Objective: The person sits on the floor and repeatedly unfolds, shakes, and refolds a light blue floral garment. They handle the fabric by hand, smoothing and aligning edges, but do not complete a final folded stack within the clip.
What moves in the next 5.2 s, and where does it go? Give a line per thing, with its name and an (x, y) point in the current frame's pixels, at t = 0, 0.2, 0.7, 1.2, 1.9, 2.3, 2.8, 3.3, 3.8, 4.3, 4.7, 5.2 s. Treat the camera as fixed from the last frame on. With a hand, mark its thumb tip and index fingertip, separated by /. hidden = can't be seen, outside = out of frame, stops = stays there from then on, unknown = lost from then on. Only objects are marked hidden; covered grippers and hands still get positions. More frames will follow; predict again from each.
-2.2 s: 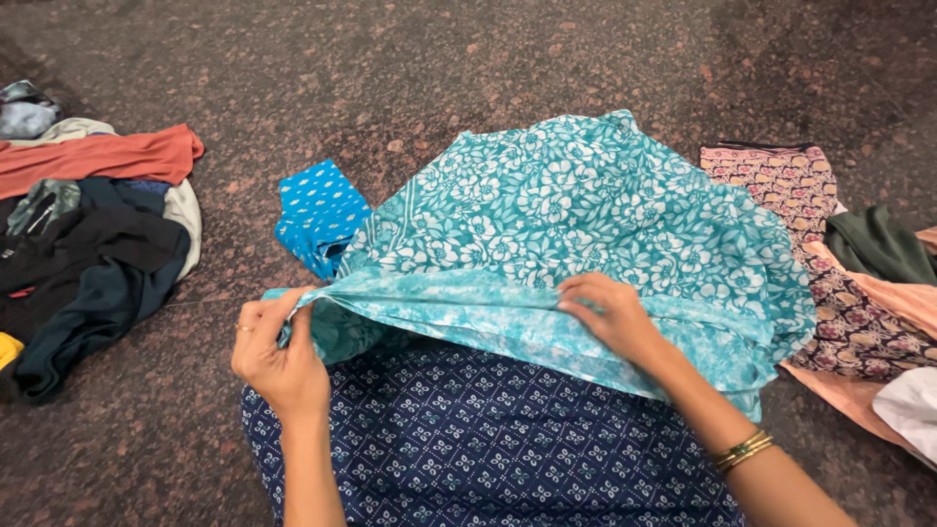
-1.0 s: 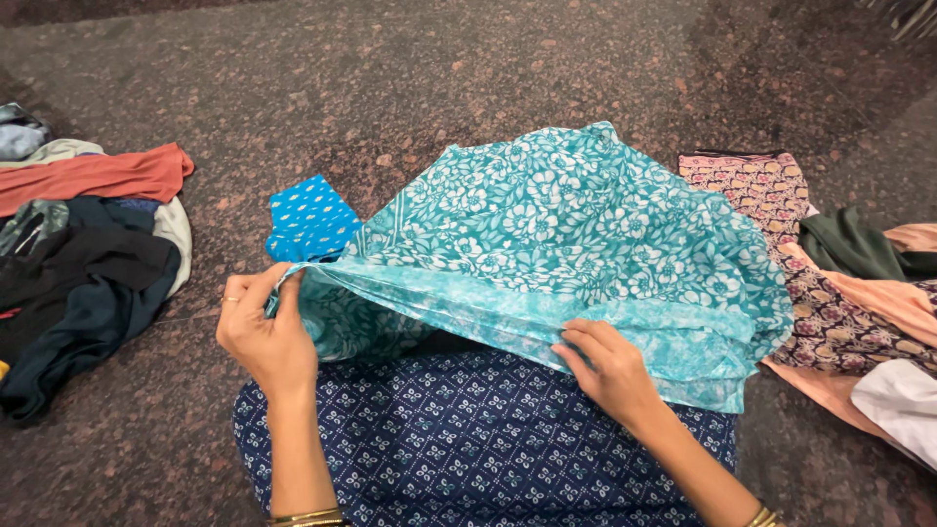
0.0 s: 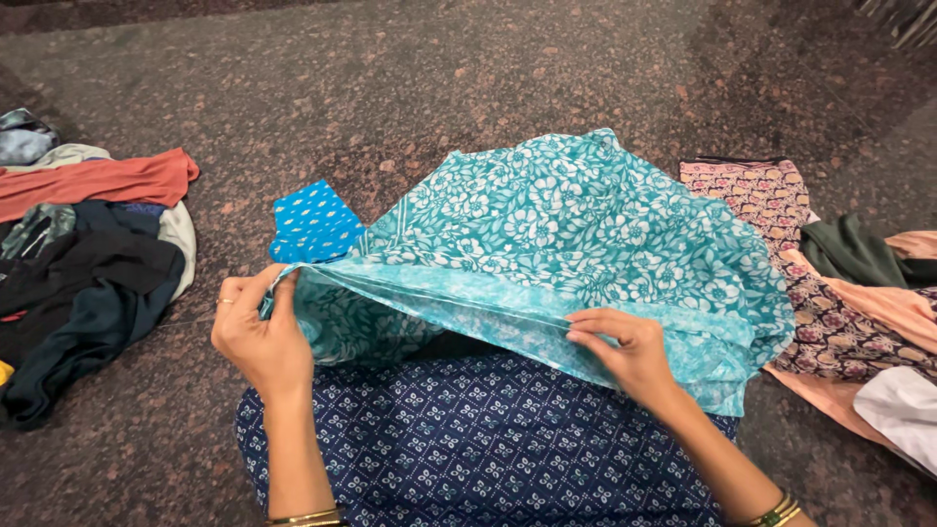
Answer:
light blue floral garment: (556, 269) (558, 270) (551, 271) (558, 270) (553, 252) (553, 239) (526, 202) (604, 247) (547, 235) (544, 133) (570, 168) (577, 221)
left hand: (292, 273)/(282, 264) (293, 272)/(282, 263) (296, 252)/(285, 242) (302, 242)/(291, 233) (306, 235)/(291, 224) (345, 224)/(337, 206) (347, 30)/(345, 8) (604, 193)/(609, 195) (295, 5)/(296, 9) (268, 3)/(267, 4) (426, 123)/(425, 115) (535, 124)/(533, 112)
right hand: (577, 336)/(572, 327) (583, 326)/(580, 318) (599, 326)/(597, 312) (556, 367)/(567, 355) (613, 314)/(618, 309) (662, 272)/(666, 248) (696, 191)/(684, 195) (607, 196)/(606, 199) (643, 373)/(630, 360) (764, 205)/(845, 106) (373, 143)/(332, 80) (544, 154)/(559, 116)

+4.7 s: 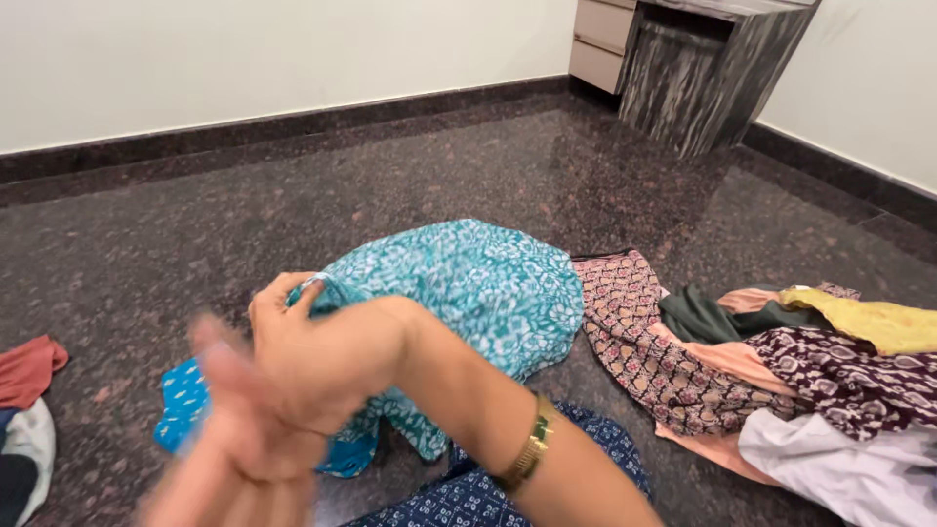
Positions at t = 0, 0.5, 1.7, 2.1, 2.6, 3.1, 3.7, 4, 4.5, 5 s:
light blue floral garment: (447, 300) (450, 346) (461, 358) (452, 358) (443, 361) stops
left hand: (316, 285)/(315, 278) (397, 278)/(396, 269) (358, 375)/(361, 354) (373, 384)/(374, 365) (353, 384)/(353, 363) (354, 385)/(355, 363) (375, 385)/(374, 363) (359, 379)/(358, 357) (336, 381)/(334, 359) (329, 384)/(327, 363)
right hand: (242, 328)/(211, 283) (416, 296)/(421, 266) (582, 420)/(579, 401) (467, 409)/(476, 393) (469, 402)/(477, 386) (464, 406)/(469, 391) (451, 391)/(456, 379) (476, 382)/(475, 373) (491, 375)/(492, 367) (466, 402)/(477, 385)

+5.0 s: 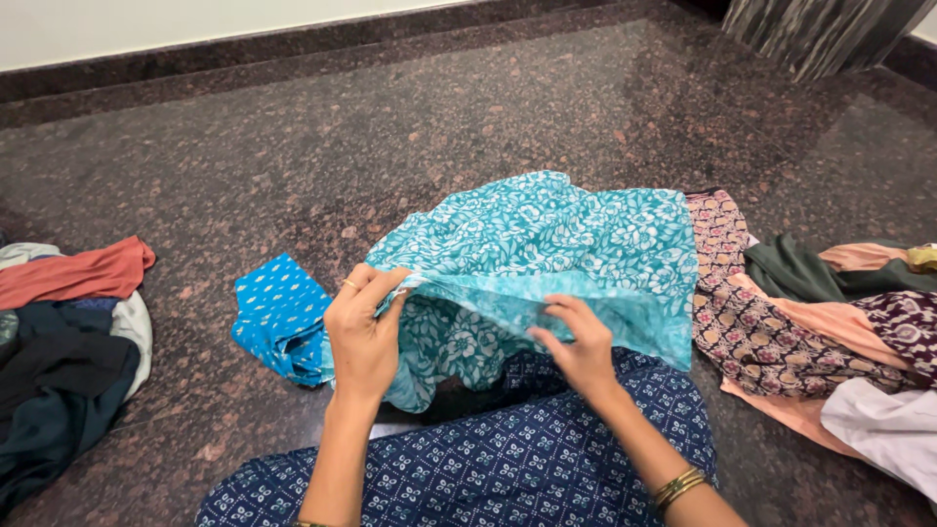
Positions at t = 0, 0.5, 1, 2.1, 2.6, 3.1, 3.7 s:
light blue floral garment: (520, 278) (519, 275) (518, 275) (514, 283) (517, 288) (516, 298) (479, 332)
left hand: (405, 292)/(404, 270) (403, 288)/(403, 265) (404, 286)/(403, 261) (382, 279)/(380, 257) (394, 278)/(390, 258) (379, 282)/(374, 260) (310, 307)/(305, 289)
right hand: (538, 325)/(551, 309) (517, 324)/(528, 310) (526, 323)/(523, 314) (553, 319)/(551, 314) (566, 305)/(575, 306) (552, 321)/(555, 314) (634, 283)/(631, 287)

